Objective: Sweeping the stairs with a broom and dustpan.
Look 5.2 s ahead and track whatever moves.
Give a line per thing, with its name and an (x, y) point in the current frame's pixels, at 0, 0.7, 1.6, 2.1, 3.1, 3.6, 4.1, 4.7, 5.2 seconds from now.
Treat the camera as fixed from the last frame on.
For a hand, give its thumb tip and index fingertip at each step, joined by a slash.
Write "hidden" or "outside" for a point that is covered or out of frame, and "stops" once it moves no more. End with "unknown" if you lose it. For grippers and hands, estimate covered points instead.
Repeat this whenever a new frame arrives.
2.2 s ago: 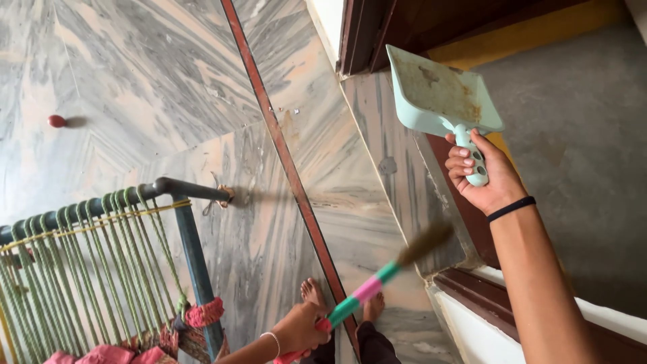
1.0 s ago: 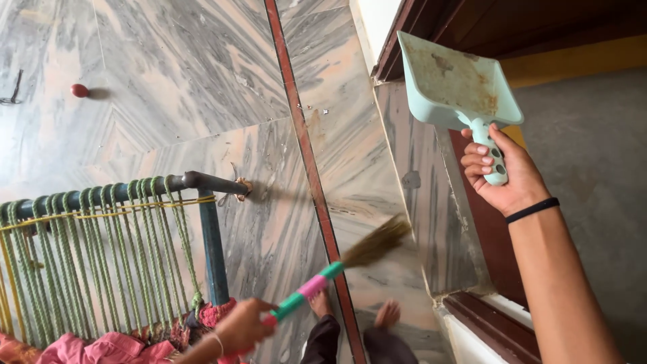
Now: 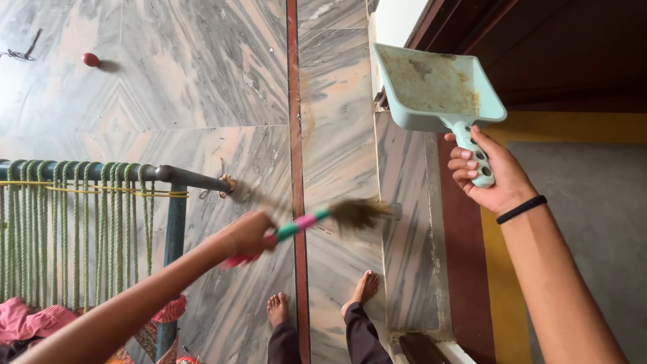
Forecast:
grass broom with green and pink handle: (313, 218) (314, 189) (301, 90) (282, 210) (328, 137) (312, 201) (312, 124) (322, 59) (308, 125)
mint green plastic dustpan: (441, 98) (423, 55) (362, 0) outside outside outside outside outside outside
left hand: (272, 241)/(278, 235) (278, 241)/(279, 222) (306, 153)/(291, 140) (316, 275)/(296, 267) (382, 188)/(363, 187) (343, 197)/(344, 202) (369, 149)/(366, 151) (354, 78)/(356, 81) (312, 195)/(311, 205)
right hand: (474, 127)/(451, 140) (462, 78)/(441, 95) (399, 16)/(382, 37) outside outside outside outside outside outside

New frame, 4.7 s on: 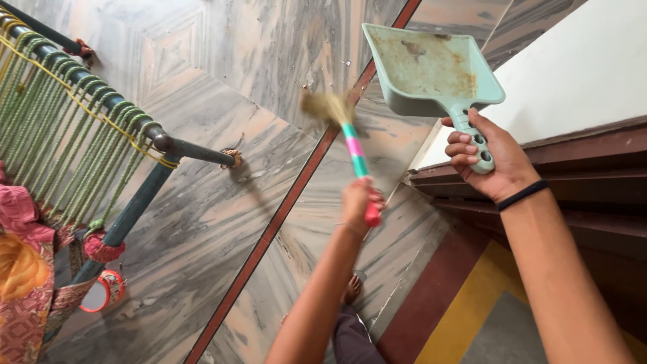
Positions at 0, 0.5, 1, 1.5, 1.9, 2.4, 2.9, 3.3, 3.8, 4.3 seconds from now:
grass broom with green and pink handle: (352, 142) (286, 207) (261, 150) (243, 174) (262, 116) (229, 175) (328, 107) (307, 141) (235, 40) (213, 143)
mint green plastic dustpan: (435, 79) (446, 77) (429, 68) (350, 21) (357, 14) (393, 17) (411, 25) (392, 8) outside outside
left hand: (369, 178)/(369, 181) (237, 283)/(233, 288) (217, 198)/(220, 189) (164, 199)/(184, 191) (225, 156)/(235, 153) (165, 180)/(189, 178) (307, 151)/(307, 147) (267, 172)/(274, 165) (234, 98)/(231, 95) (184, 176)/(190, 180)
right hand: (472, 109)/(447, 123) (479, 110)/(452, 122) (452, 105)/(429, 115) (370, 60)/(349, 70) (375, 54)/(356, 65) (409, 56)/(390, 66) (428, 65)/(408, 76) (413, 48)/(392, 60) (390, 30)/(373, 44) outside/(350, 8)

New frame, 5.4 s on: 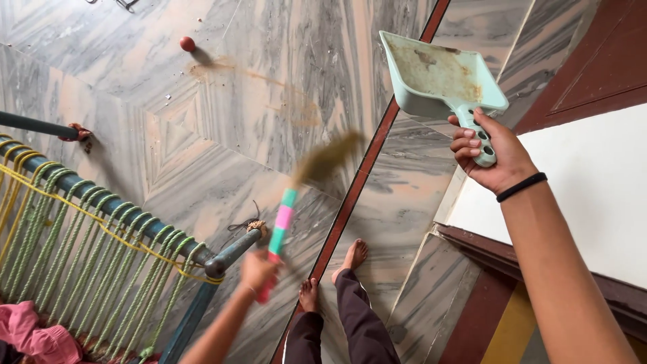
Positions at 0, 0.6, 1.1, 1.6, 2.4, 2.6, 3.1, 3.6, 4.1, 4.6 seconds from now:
grass broom with green and pink handle: (287, 206) (384, 183) (276, 147) (361, 184) (426, 136) (387, 146) (332, 74) (322, 135) (354, 70) (359, 84)
mint green plastic dustpan: (445, 85) (451, 63) (489, 53) (525, 23) (549, 3) outside outside outside outside outside
left hand: (278, 263)/(280, 258) (365, 245)/(361, 233) (284, 199)/(281, 192) (302, 202)/(318, 192) (395, 196)/(397, 171) (349, 186)/(350, 176) (337, 134)/(336, 135) (297, 179)/(297, 171) (364, 134)/(355, 127) (352, 130)/(347, 129)
right hand: (476, 110)/(454, 120) (484, 91)/(462, 101) (521, 77)/(499, 87) (553, 53)/(529, 63) (581, 28)/(554, 41) (552, 20)/(526, 33) (538, 4)/(510, 19) outside outside outside

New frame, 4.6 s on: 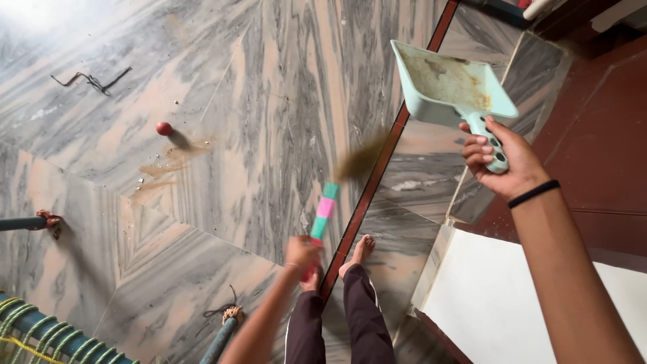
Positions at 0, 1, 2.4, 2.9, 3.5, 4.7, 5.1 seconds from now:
grass broom with green and pink handle: (329, 199) (352, 161) (406, 163) (408, 124) (426, 177) (415, 146) (383, 37)
mint green plastic dustpan: (454, 93) (498, 52) (480, 56) outside (564, 34) (571, 5) outside
left hand: (321, 247)/(317, 244) (349, 206)/(345, 202) (388, 209)/(386, 204) (401, 173)/(397, 168) (382, 170)/(382, 169) (357, 150)/(379, 140) (383, 91)/(376, 81)
right hand: (487, 118)/(465, 128) (530, 78)/(507, 88) (516, 81)/(491, 93) outside/(642, 134) (593, 63)/(569, 69) (600, 32)/(577, 38) (608, 8)/(588, 12)

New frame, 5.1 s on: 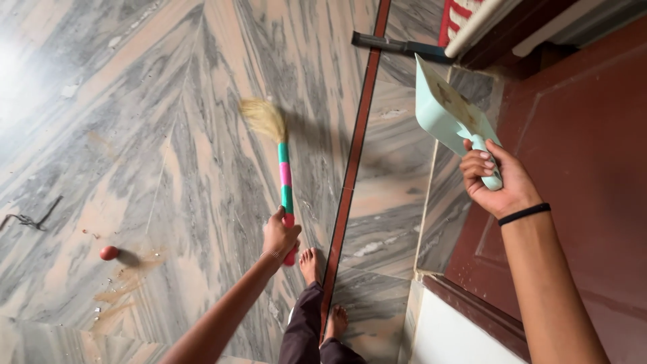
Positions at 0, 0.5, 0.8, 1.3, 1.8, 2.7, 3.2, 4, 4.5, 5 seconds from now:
grass broom with green and pink handle: (284, 168) (346, 250) (357, 180) (396, 202) (384, 107) (375, 122) (286, 106) (195, 147) (325, 197) (170, 217)
mint green plastic dustpan: (455, 114) (441, 77) (459, 72) (471, 46) (479, 11) (447, 6) (382, 3) (278, 37) (241, 62) (228, 100)
left hand: (296, 228)/(289, 211) (298, 256)/(304, 257) (332, 230)/(333, 215) (347, 220)/(357, 210) (380, 166)/(366, 141) (367, 166)/(363, 158) (323, 155)/(317, 152) (237, 179)/(230, 178) (322, 245)/(318, 240) (211, 255)/(206, 252)
right hand: (486, 140)/(469, 143) (477, 100)/(459, 105) (497, 95)/(479, 100) (505, 67)/(487, 74) (517, 27)/(500, 35) (486, 15)/(472, 24) (418, 7)/(407, 18) (316, 38)/(308, 50) (279, 62)/(269, 74) (266, 100)/(257, 112)

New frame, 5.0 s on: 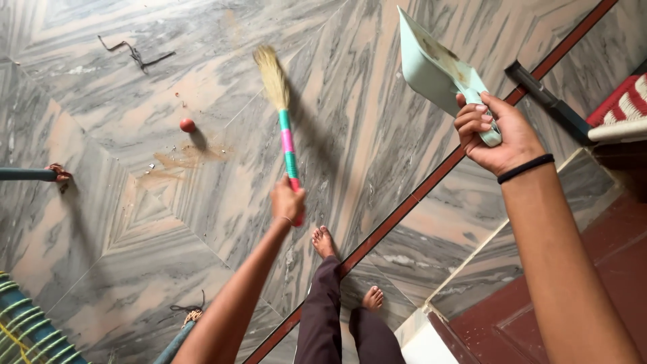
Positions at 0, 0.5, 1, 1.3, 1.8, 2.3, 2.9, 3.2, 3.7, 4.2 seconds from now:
grass broom with green and pink handle: (286, 134) (395, 266) (253, 156) (338, 178) (235, 167) (436, 169) (287, 61) (383, 44) (390, 72) (398, 31)
mint green plastic dustpan: (443, 71) (429, 87) (402, 89) (380, 64) (387, 31) outside outside outside outside outside
left hand: (300, 188)/(295, 183) (360, 312)/(362, 293) (280, 203)/(276, 200) (318, 255)/(315, 226) (242, 216)/(239, 209) (406, 227)/(408, 212) (311, 101)/(306, 104) (389, 110)/(381, 98) (386, 125)/(377, 114) (412, 100)/(396, 83)
right hand: (480, 92)/(464, 98) (467, 106)/(450, 112) (440, 108)/(425, 117) (418, 82)/(403, 89) (429, 52)/(412, 60) (466, 14)/(449, 22) outside outside outside outside

